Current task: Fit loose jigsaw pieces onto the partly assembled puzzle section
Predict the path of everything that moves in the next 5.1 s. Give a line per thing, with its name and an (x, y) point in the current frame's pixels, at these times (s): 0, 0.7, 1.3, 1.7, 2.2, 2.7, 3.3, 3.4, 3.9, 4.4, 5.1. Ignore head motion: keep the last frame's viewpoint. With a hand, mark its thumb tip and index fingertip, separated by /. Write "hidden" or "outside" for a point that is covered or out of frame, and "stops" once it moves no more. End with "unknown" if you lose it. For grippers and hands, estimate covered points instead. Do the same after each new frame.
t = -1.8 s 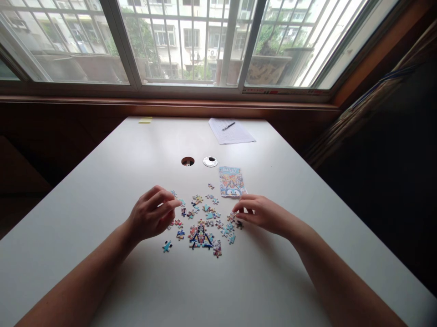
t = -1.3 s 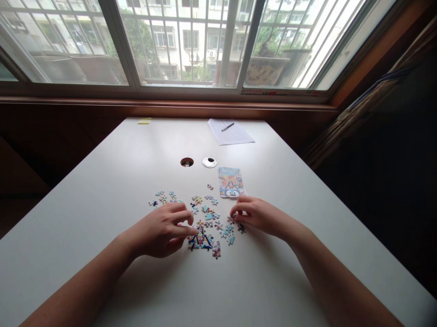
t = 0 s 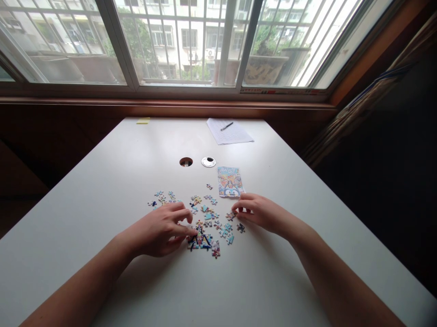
right hand: (239, 213)/(233, 215) (234, 219)/(233, 219) (232, 220)/(226, 220) (231, 219)/(226, 221) (230, 220)/(228, 220) (237, 216)/(232, 215) (242, 213)/(240, 218) (242, 213)/(241, 217) (244, 214)/(240, 217) (244, 213)/(243, 218) (239, 220)/(234, 223)

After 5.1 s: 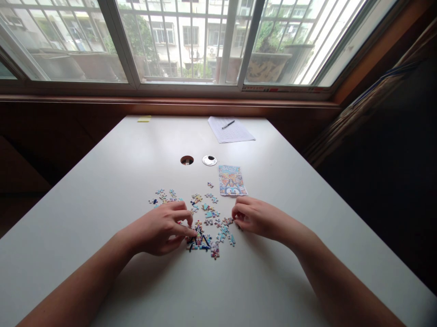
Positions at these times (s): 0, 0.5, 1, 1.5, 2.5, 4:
bunch of light blue jigsaw pieces: (225, 235) (220, 238) (243, 234) (242, 234) hidden hidden
right hand: (239, 219)/(235, 221) (230, 240)/(217, 238) (242, 237)/(235, 240) (243, 230)/(237, 235) (222, 233)/(220, 231) (215, 229)/(212, 228)

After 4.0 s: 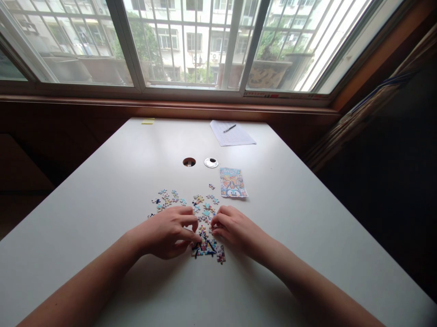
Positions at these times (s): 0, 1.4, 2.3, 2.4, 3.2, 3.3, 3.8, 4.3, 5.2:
partly assembled puzzle section: (206, 245) (207, 238) (208, 232) stops
left hand: (187, 241)/(201, 246) (195, 239)/(207, 236) (199, 239)/(207, 230) (198, 240)/(207, 229) (198, 238)/(208, 227) (198, 237)/(208, 228) (197, 237)/(209, 228) stops
right hand: (215, 230)/(213, 228) (217, 231)/(215, 227) (220, 221)/(218, 216) (220, 220)/(219, 215) (216, 220)/(217, 217) (217, 220)/(218, 216) (217, 222)/(218, 217) (217, 223)/(216, 221) (217, 227)/(212, 222)

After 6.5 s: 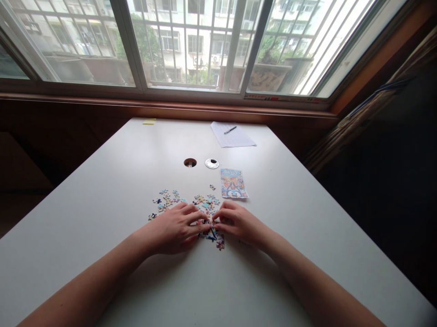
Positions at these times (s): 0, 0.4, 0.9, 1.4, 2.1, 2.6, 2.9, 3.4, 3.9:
left hand: (198, 237)/(213, 228) (196, 236)/(213, 227) (196, 236)/(214, 226) (195, 235)/(212, 227) (196, 236)/(212, 225) (193, 220)/(204, 215) (176, 194)/(184, 190) (154, 178)/(156, 174) (145, 178)/(146, 173)
right hand: (216, 225)/(213, 222) (223, 219)/(218, 217) (221, 228)/(211, 224) (223, 227)/(213, 222) (223, 225)/(217, 225) (229, 220)/(219, 217) (240, 209)/(231, 209) (254, 194)/(250, 198) (260, 185)/(254, 191)

